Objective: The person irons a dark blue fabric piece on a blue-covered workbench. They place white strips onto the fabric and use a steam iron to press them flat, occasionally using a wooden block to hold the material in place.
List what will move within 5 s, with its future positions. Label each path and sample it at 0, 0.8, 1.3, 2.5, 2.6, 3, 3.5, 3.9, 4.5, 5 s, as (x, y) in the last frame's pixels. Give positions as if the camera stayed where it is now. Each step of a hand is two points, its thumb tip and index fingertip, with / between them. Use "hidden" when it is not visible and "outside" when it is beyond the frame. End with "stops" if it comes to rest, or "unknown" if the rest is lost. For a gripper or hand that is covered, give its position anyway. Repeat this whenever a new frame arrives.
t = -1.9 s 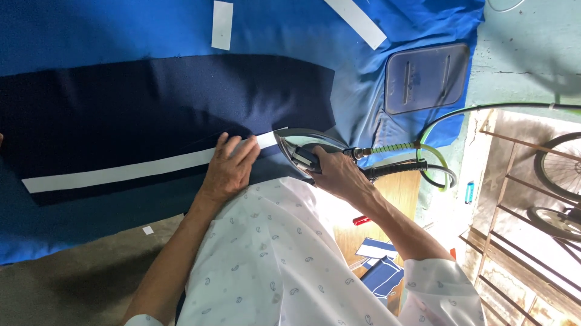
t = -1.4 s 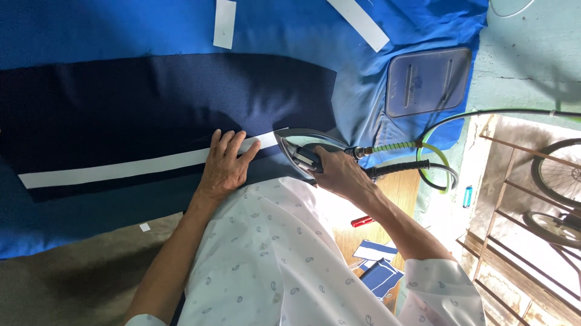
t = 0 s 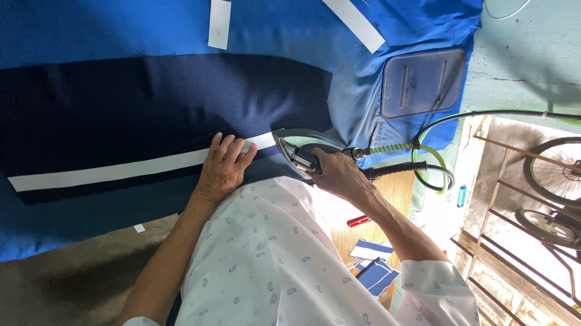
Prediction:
steam iron: (309, 155) (270, 115) (259, 127) (263, 142) (262, 141) (265, 139) (260, 141) stops
wooden block: hidden hidden hidden (60, 121) (130, 124) (147, 124) stops
left hand: (243, 154)/(256, 147) (239, 153)/(254, 147) (205, 155)/(222, 147) (95, 131)/(38, 100) (153, 131)/(120, 99) (176, 131)/(144, 98) (171, 128)/(137, 100) stops
right hand: (306, 174)/(310, 169) (257, 127)/(272, 119) (252, 151)/(262, 140) (258, 167)/(266, 160) (261, 174)/(263, 161) (254, 171)/(260, 160) (253, 172)/(259, 162) stops

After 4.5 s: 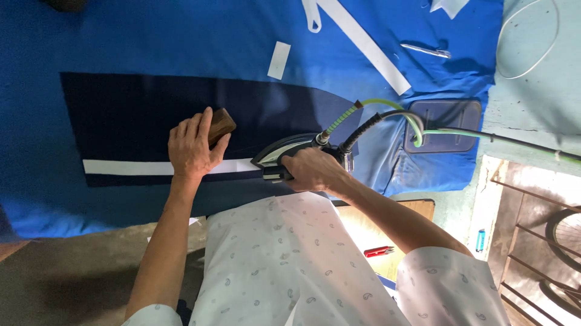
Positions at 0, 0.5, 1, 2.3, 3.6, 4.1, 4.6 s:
steam iron: (298, 156) (298, 155) (299, 154) (298, 154) (327, 155) (408, 184) (394, 178)
wooden block: (209, 130) (208, 130) (209, 129) (209, 129) (247, 142) (312, 161) (299, 161)
left hand: (229, 135)/(211, 109) (229, 135)/(210, 108) (230, 134)/(210, 108) (229, 134)/(211, 106) (261, 151)/(259, 127) (323, 169)/(333, 152) (311, 168)/(318, 152)
right hand: (288, 184)/(296, 173) (289, 182)/(298, 176) (289, 180)/(297, 176) (289, 184)/(297, 178) (320, 177)/(327, 160) (403, 169)/(414, 189) (391, 165)/(399, 188)

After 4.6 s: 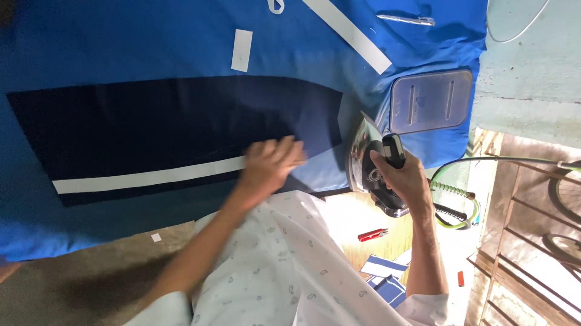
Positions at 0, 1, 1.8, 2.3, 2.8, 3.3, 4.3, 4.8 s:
steam iron: (376, 167) (125, 148) outside (62, 139) outside (6, 135) outside outside
wooden block: (277, 156) outside outside outside outside outside outside outside
left hand: (290, 162)/(295, 145) outside outside outside outside outside outside outside
right hand: (372, 153)/(382, 177) (96, 195)/(133, 170) outside (25, 179)/(82, 165) outside outside/(27, 155) outside outside

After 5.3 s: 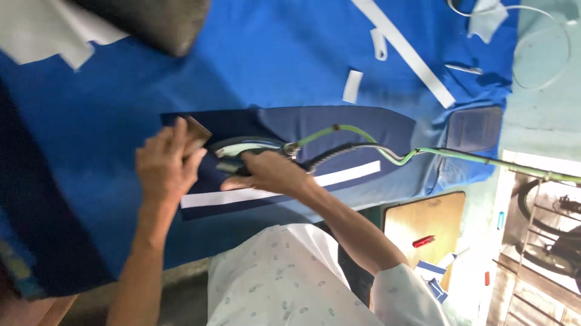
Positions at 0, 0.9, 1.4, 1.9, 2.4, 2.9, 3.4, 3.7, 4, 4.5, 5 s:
steam iron: (254, 156) (302, 135) (386, 139) (395, 128) (341, 142) (292, 146) (396, 137) (415, 135) (432, 145) (471, 156) (468, 153)
wooden block: (182, 141) (194, 137) (203, 140) (203, 140) (196, 134) (194, 120) (321, 145) (339, 145) (367, 148) (345, 126) (279, 62)
long white strip with a rounded end: (398, 41) (398, 41) (398, 41) (398, 41) (398, 41) (398, 41) (398, 41) (398, 41) (398, 41) (398, 41) (381, 39)
left hand: (201, 146)/(177, 118) (218, 131)/(188, 111) (324, 106)/(315, 95) (356, 37)/(351, 40) (222, 123)/(191, 107) (226, 121)/(201, 100) (349, 154)/(354, 135) (374, 154)/(380, 134) (389, 159)/(408, 137) (387, 138)/(399, 121) (434, 81)/(444, 76)
right hand: (221, 187)/(250, 171) (278, 140)/(296, 145) (385, 136)/(395, 145) (402, 129)/(402, 135) (329, 169)/(341, 149) (277, 172)/(293, 159) (394, 140)/(402, 142) (418, 127)/(421, 139) (442, 129)/(438, 145) (502, 134)/(484, 151) (520, 150)/(521, 151)

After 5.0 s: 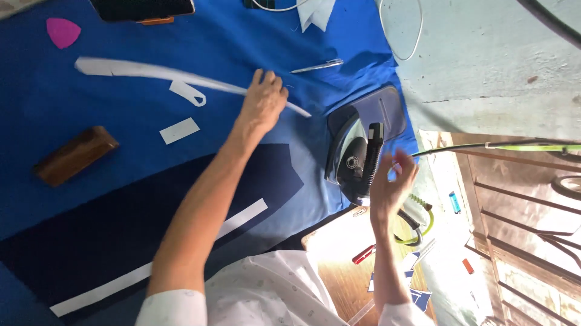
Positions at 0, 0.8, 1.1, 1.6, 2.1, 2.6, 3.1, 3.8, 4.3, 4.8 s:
long white strip with a rounded end: (195, 79) (147, 229) (147, 248) (156, 246) (158, 240) (167, 237) stops
left hand: (278, 99)/(282, 92) (81, 265)/(104, 277) (95, 274)/(104, 295) (104, 272)/(116, 289) (117, 275)/(124, 284) (162, 266)/(153, 246) (178, 261)/(171, 246) (184, 254)/(177, 237) stops
right hand: (383, 155)/(391, 152) (226, 184)/(225, 184) (218, 211)/(226, 213) (204, 238)/(209, 222) (200, 240)/(205, 222) (198, 239)/(205, 219) (207, 243)/(211, 223) (346, 171)/(367, 163) (350, 159)/(380, 151) (354, 156)/(384, 149)

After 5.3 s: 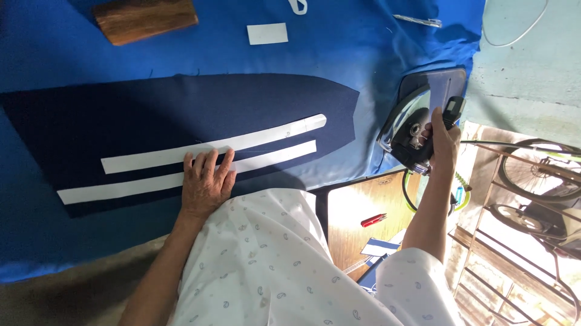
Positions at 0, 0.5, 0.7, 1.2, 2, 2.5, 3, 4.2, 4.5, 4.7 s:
steam iron: (418, 129) (341, 154) (290, 162) (283, 159) (282, 158) (283, 157) (297, 157) (226, 150) stops
left hand: (234, 172)/(233, 150) (233, 173)/(232, 151) (234, 172)/(233, 152) (220, 172)/(212, 151) (189, 178)/(186, 157) (188, 176)/(187, 158) (188, 178)/(186, 159) (130, 194)/(122, 174) stops
right hand: (436, 107)/(428, 124) (334, 152)/(347, 161) (284, 175)/(304, 167) (276, 175)/(289, 171) (280, 173)/(291, 172) (281, 175)/(289, 172) (293, 171)/(305, 168) (237, 180)/(244, 164) (237, 179)/(245, 162) (238, 175)/(241, 161)

